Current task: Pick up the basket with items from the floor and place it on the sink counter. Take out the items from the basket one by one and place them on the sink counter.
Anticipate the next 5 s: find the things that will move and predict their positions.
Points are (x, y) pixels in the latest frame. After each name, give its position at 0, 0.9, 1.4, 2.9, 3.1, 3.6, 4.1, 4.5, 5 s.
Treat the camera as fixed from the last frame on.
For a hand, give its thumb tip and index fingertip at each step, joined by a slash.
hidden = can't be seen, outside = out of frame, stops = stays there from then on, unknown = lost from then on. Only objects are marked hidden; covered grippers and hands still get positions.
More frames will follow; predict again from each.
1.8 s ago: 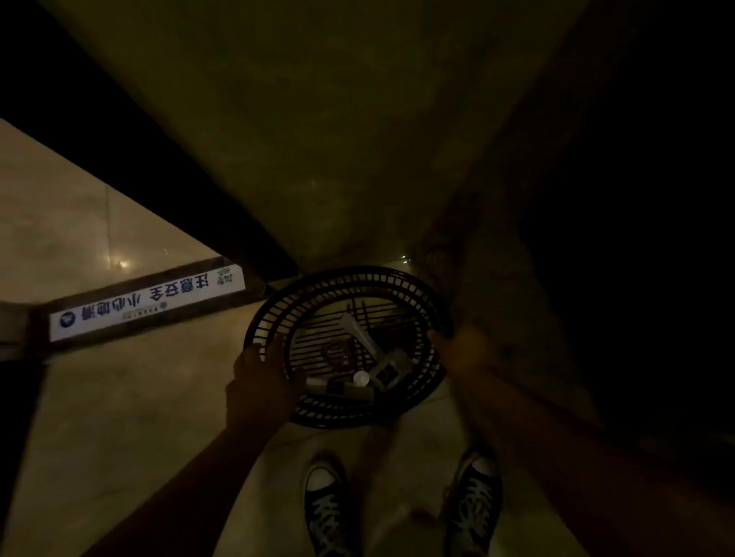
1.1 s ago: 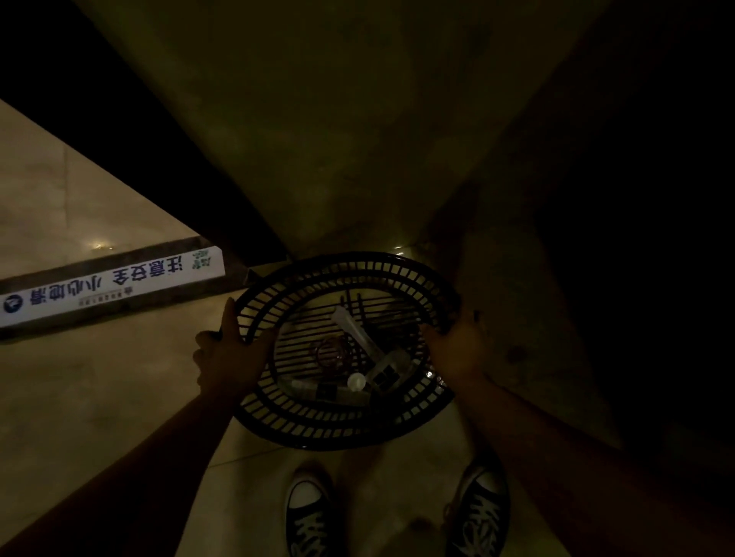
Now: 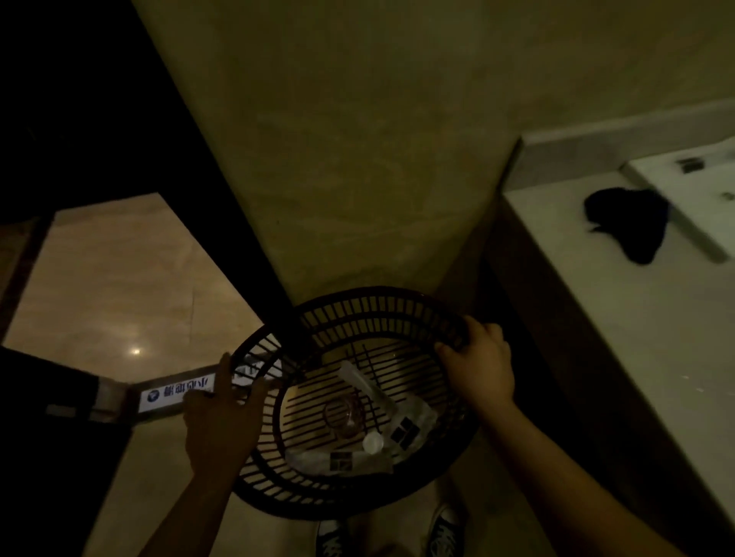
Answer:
dark red plastic basket: (354, 402) (527, 257) (708, 204) (673, 170) (679, 171) (687, 169) (691, 170) (666, 170) (655, 164)
purple glass cup: (343, 416) (343, 416) (343, 416) (343, 416) (343, 416) (434, 356) outside outside outside
left hand: (267, 372)/(225, 351) (327, 127)/(244, 79) (538, 49)/(458, 16) (711, 66)/outside (712, 66)/outside (704, 63)/outside (697, 65)/outside (704, 69)/outside (694, 71)/outside
right hand: (438, 339)/(465, 312) outside outside outside (710, 205)/(656, 165) (588, 248)/(559, 242) outside/(732, 87) outside outside

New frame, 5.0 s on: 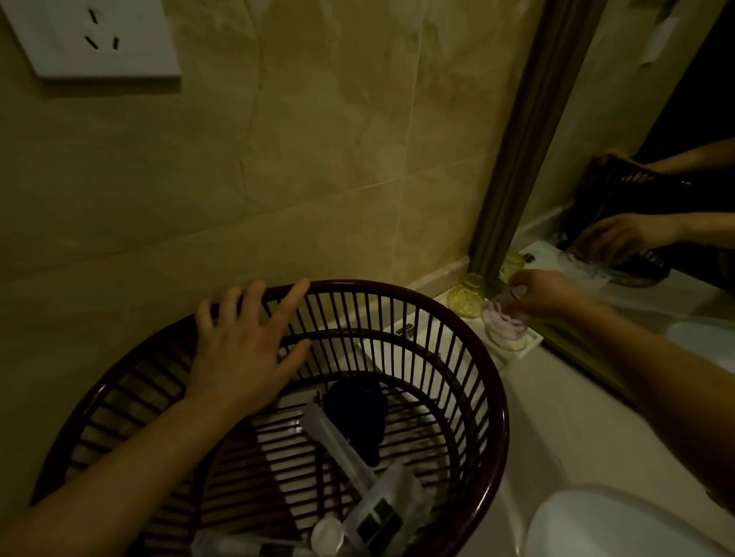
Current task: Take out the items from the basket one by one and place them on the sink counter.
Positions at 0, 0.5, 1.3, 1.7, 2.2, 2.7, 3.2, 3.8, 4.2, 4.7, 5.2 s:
dark red plastic basket: (287, 436) (297, 429) (286, 435) (302, 451) (306, 448) (304, 449) (288, 453) (283, 434) (282, 442) (295, 450) (307, 452)
small square white sachet: (386, 515) (386, 515) (386, 515) (386, 515) (386, 526) (345, 408) (432, 275) (439, 334) (441, 356) stops
long toothbrush packet: (338, 448) (338, 448) (338, 448) (338, 448) (338, 448) (338, 448) (338, 448) (338, 448) (338, 448) (338, 448) (354, 461)
right hand: (501, 307)/(509, 289) (504, 318)/(510, 307) (503, 305)/(517, 288) (370, 309)/(374, 305) (396, 508)/(374, 487) (349, 396)/(351, 397) (455, 281)/(449, 276) (473, 362)/(477, 362) (466, 348)/(470, 355) (363, 304)/(378, 307) (345, 465)/(359, 445)

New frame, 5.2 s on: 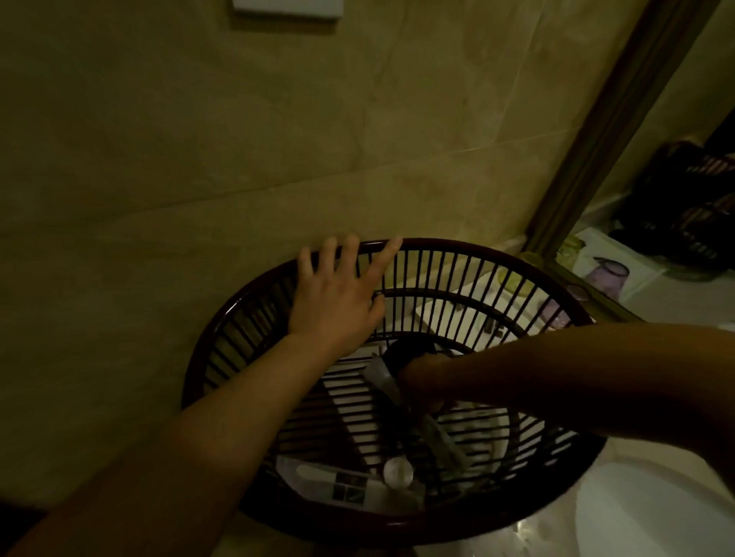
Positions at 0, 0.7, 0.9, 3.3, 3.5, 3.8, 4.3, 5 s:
dark red plastic basket: (396, 393) (388, 389) (385, 389) (395, 388) (401, 389) (403, 390) (403, 390) (379, 386)
long toothbrush packet: (416, 412) (443, 343) (457, 314) hidden hidden hidden hidden hidden
long white comb packet: (347, 487) (347, 487) (347, 487) (347, 487) (347, 487) (361, 468) (383, 436) (619, 196)
right hand: (410, 414)/(420, 399) (458, 370)/(458, 360) (467, 346)/(454, 337) unknown

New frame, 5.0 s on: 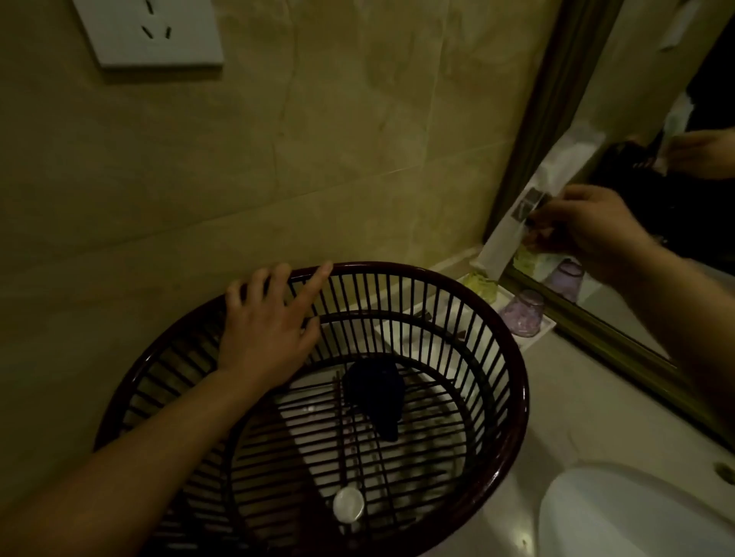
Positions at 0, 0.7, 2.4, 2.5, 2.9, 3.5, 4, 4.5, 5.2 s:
dark red plastic basket: (318, 416) (324, 408) (322, 423) (319, 421) (317, 415) (317, 405) (315, 402) (316, 412) (328, 429)
long white comb packet: (533, 206) (452, 327) hidden hidden hidden (441, 327) stops
small round white soap: (348, 504) (348, 504) (347, 503) (337, 472) (427, 270) (503, 334) hidden hidden hidden
left hand: (311, 316)/(316, 260) (310, 316)/(315, 260) (313, 316)/(319, 257) (313, 316)/(318, 258) (310, 320)/(317, 260) (312, 318)/(312, 263) (311, 320)/(312, 264) (309, 321)/(314, 262) (285, 320)/(291, 259)
right hand: (536, 217)/(533, 216) (472, 315)/(469, 313) (348, 488)/(327, 477) (336, 471)/(324, 455) (438, 265)/(422, 262) (498, 338)/(496, 332) (500, 347)/(502, 337) (466, 258)/(448, 285) (411, 291)/(407, 283)

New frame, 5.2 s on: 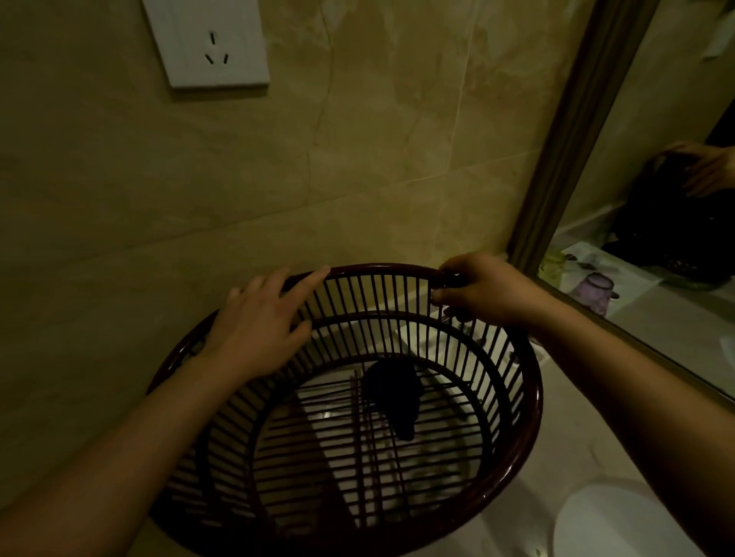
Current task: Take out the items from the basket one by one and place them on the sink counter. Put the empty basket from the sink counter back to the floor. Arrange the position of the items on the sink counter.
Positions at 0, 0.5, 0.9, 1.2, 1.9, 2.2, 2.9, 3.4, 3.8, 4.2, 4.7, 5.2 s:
dark red plastic basket: (347, 413) (277, 486) outside outside outside outside outside outside stops
left hand: (311, 314)/(319, 258) (191, 386)/(176, 310) outside outside outside outside outside outside outside/(179, 553) outside/(176, 520) (267, 535)/(261, 465) (373, 463)/(373, 403)
right hand: (431, 292)/(427, 284) (367, 307)/(361, 303) (217, 399)/(218, 382) (150, 494)/(160, 475) outside/(265, 547) outside outside/(289, 549) outside/(260, 544) outside/(240, 540) (229, 534)/(258, 492) (326, 509)/(351, 473) (433, 469)/(444, 444)

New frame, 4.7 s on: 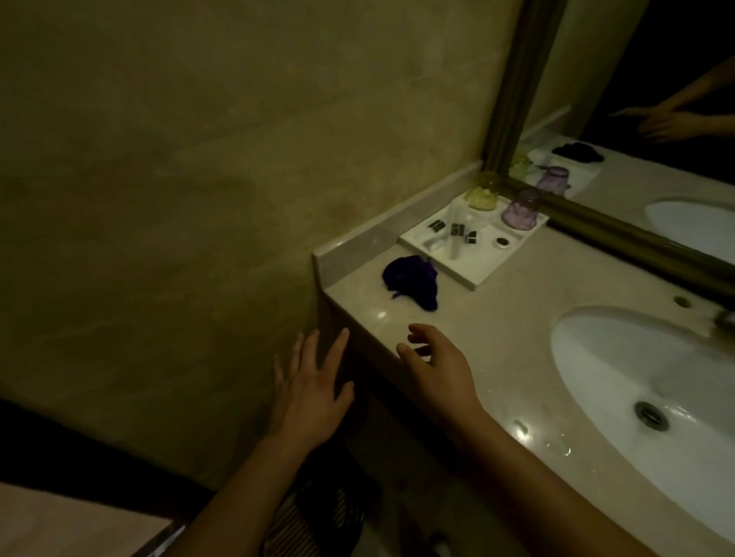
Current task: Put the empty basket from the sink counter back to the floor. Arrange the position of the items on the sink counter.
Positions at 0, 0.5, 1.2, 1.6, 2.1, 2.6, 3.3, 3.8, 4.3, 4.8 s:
small square white sachet: (472, 239) (472, 239) (472, 239) (473, 238) (477, 252) stops
left hand: (352, 377)/(339, 324) (417, 320)/(408, 277) (419, 298)/(415, 262) (420, 295)/(416, 260) (420, 291)/(414, 261) (419, 294)/(415, 261) (417, 303)/(414, 270) stops
right hand: (399, 343)/(408, 320) (466, 310)/(469, 295) (470, 277)/(473, 268) (477, 242)/(478, 238) (478, 262)/(483, 258) (470, 264)/(474, 248) (474, 230)/(480, 224) (470, 231)/(473, 226) (464, 228)/(465, 227) (450, 230)/(450, 224)

